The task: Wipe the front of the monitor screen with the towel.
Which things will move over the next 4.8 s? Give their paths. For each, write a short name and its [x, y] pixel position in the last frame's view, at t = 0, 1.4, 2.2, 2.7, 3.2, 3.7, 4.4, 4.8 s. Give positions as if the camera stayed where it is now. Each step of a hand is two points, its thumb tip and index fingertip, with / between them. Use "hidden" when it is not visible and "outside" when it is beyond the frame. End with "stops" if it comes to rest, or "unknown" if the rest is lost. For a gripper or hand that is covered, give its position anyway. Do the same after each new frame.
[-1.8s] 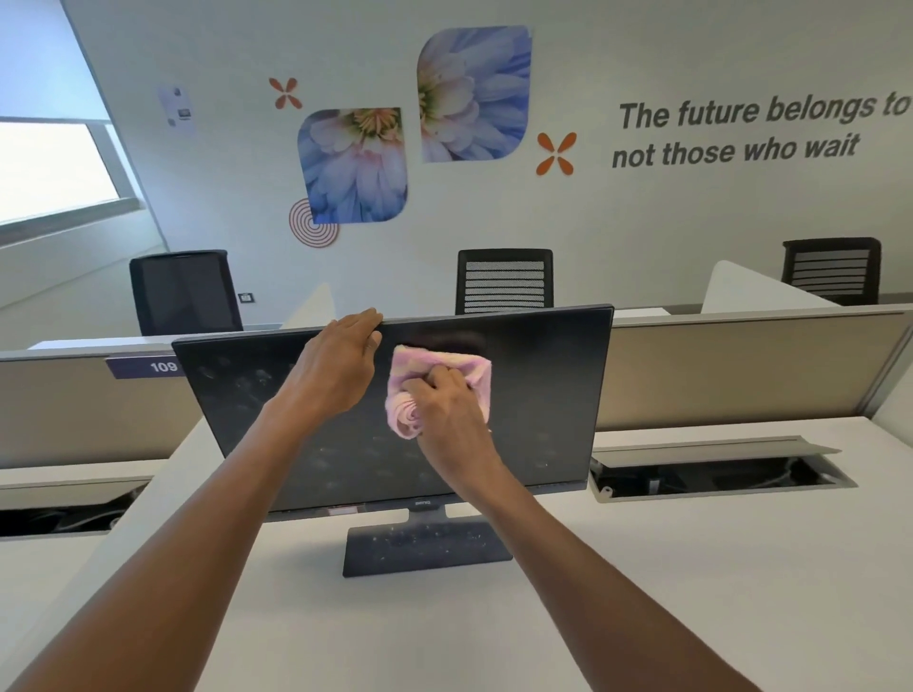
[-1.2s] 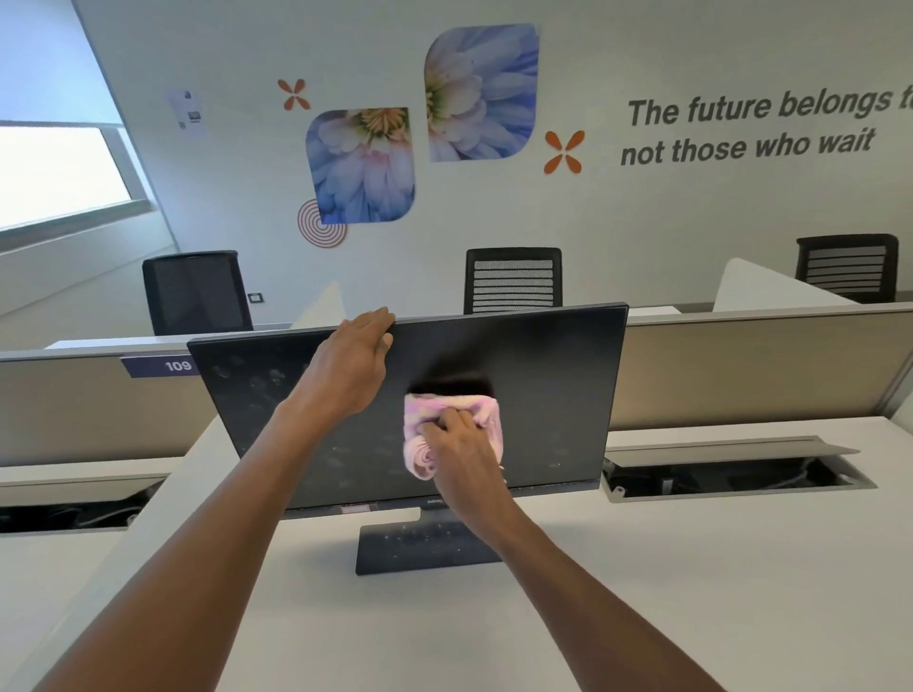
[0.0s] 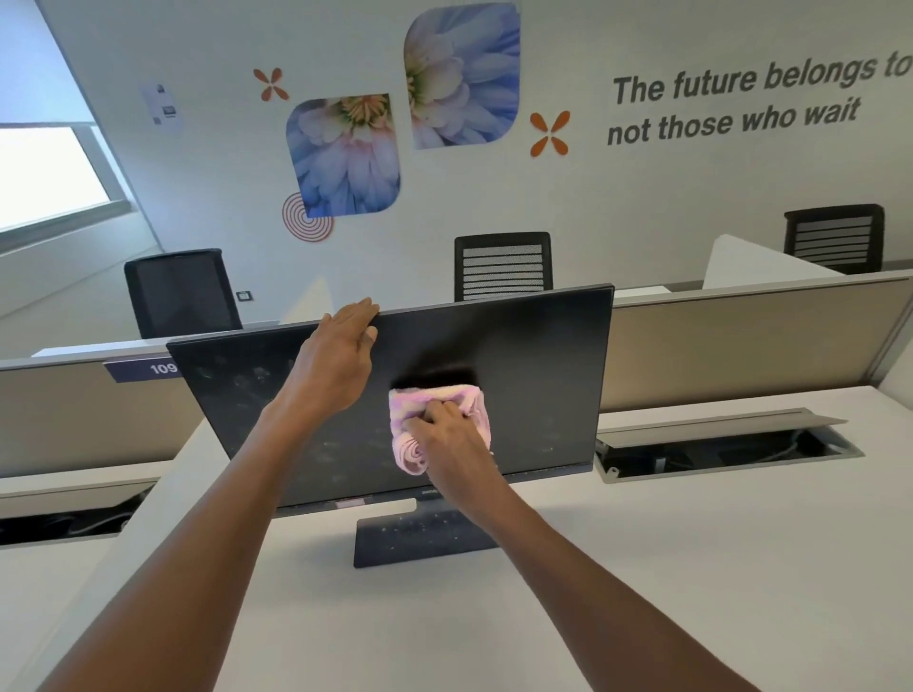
pink patterned towel: [438, 422] [543, 425] [578, 416] [589, 427] [560, 420] [497, 423] [465, 435] [451, 445]
right hand: [418, 458]/[411, 424] [524, 458]/[523, 430] [568, 437]/[564, 428] [577, 439]/[570, 440] [548, 434]/[543, 428] [474, 454]/[474, 422] [436, 470]/[438, 434] [425, 484]/[423, 450]

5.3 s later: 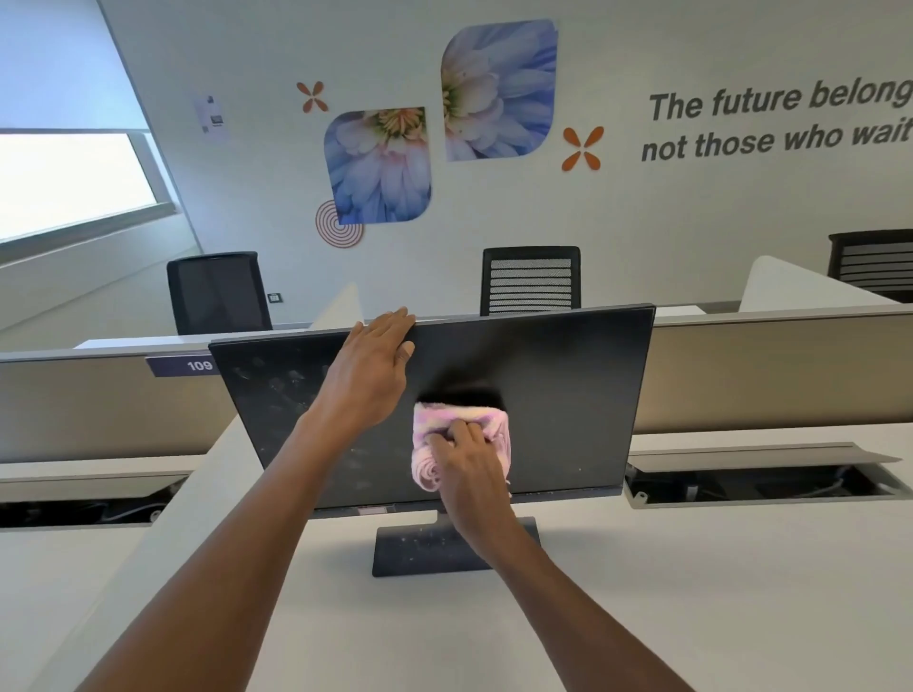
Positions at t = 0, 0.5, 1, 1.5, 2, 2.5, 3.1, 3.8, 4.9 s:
pink patterned towel: [459, 441] [457, 443] [452, 459] [485, 467] [533, 471] [590, 464] [594, 456] [591, 481] [507, 503]
right hand: [434, 473]/[432, 445] [440, 475]/[431, 447] [438, 501]/[427, 465] [463, 503]/[459, 469] [506, 488]/[508, 476] [570, 473]/[565, 476] [585, 463]/[580, 468] [586, 474]/[572, 489] [489, 525]/[481, 502]

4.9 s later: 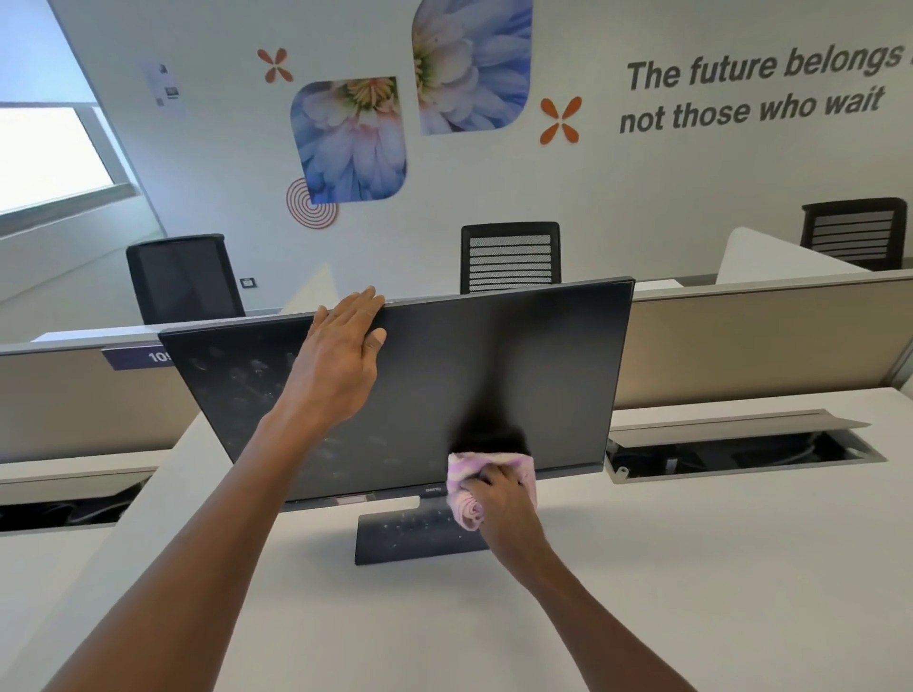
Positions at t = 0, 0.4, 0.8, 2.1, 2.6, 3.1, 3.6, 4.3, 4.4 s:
pink patterned towel: [489, 485] [456, 488] [433, 476] [515, 487] [605, 482] [451, 505] [535, 497] [632, 470] [641, 448]
right hand: [472, 508]/[462, 486] [439, 541]/[431, 498] [415, 517]/[406, 480] [506, 498]/[492, 484] [580, 496]/[583, 495] [444, 533]/[431, 521] [529, 509]/[513, 491] [629, 458]/[637, 461] [639, 443]/[644, 439]

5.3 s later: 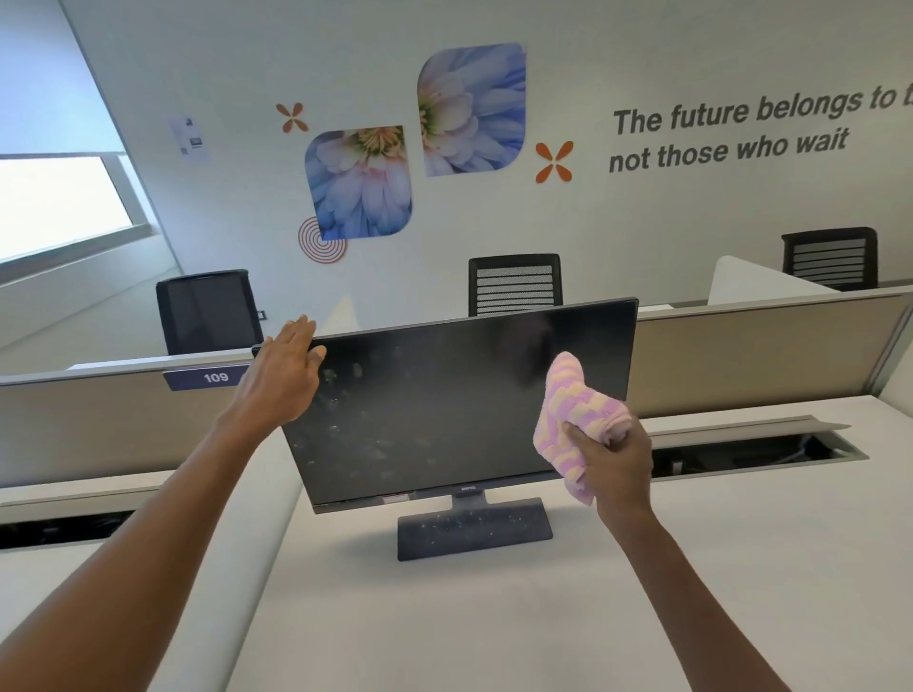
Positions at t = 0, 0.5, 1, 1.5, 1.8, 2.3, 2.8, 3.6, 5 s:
pink patterned towel: [578, 425] [463, 352] [464, 368] [445, 375] [400, 374] [377, 388] [370, 385] [328, 376] [298, 402]
left hand: [320, 349]/[310, 322] [247, 354]/[252, 342] [249, 341]/[265, 338] [253, 342]/[262, 341] [250, 346]/[261, 346] [252, 345]/[261, 345] [250, 346]/[260, 344] [250, 346]/[259, 345] [218, 318]/[263, 343]
right hand: [566, 424]/[587, 415] [450, 384]/[452, 352] [453, 392]/[445, 362] [432, 396]/[425, 370] [387, 400]/[378, 368] [366, 408]/[352, 391] [357, 407]/[345, 388] [313, 403]/[296, 379] [277, 419]/[267, 404]

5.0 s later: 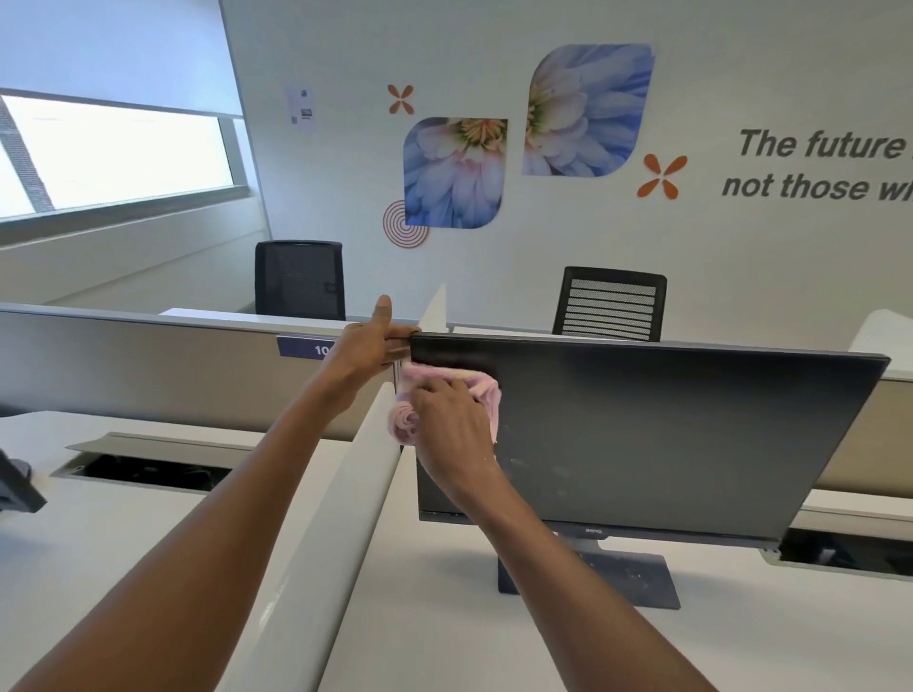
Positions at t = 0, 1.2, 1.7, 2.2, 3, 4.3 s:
pink patterned towel: [447, 404] [449, 422] [491, 433] [534, 441] [575, 431] [579, 447]
left hand: [388, 297]/[424, 333] [413, 328]/[417, 332] stops
right hand: [425, 419]/[413, 400] [426, 452]/[420, 422] [466, 462]/[464, 432] [518, 466]/[510, 445] [562, 459]/[554, 435] [557, 464]/[549, 453]

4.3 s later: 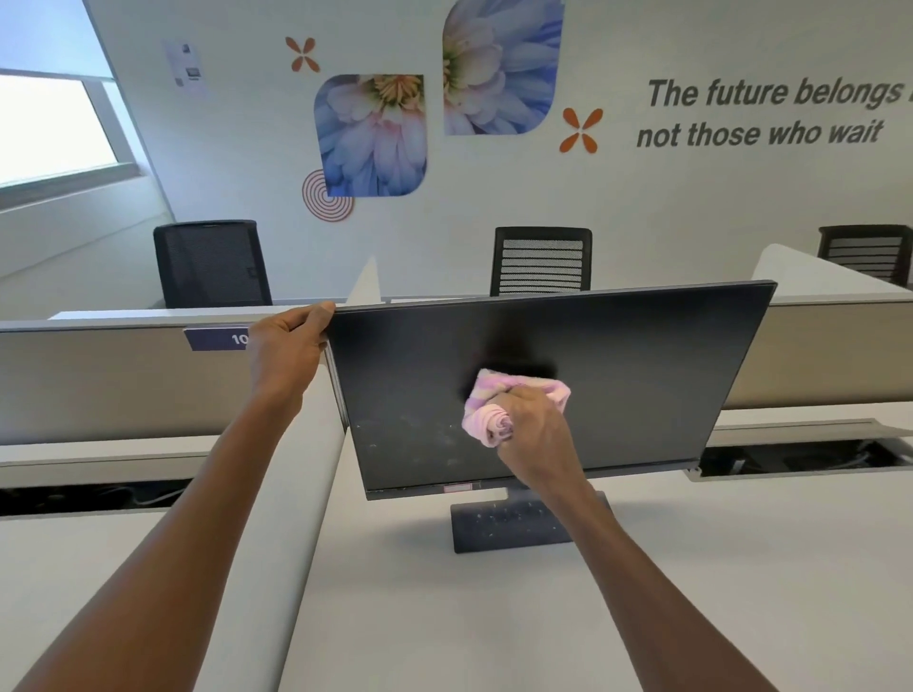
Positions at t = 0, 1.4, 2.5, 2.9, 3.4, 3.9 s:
pink patterned towel: [514, 404] [422, 433] [396, 428] [406, 443] [422, 445] [449, 446]
right hand: [495, 423]/[485, 414] [406, 468]/[397, 441] [375, 461]/[368, 433] [384, 477]/[379, 453] [402, 478]/[398, 453] [434, 474]/[427, 460]

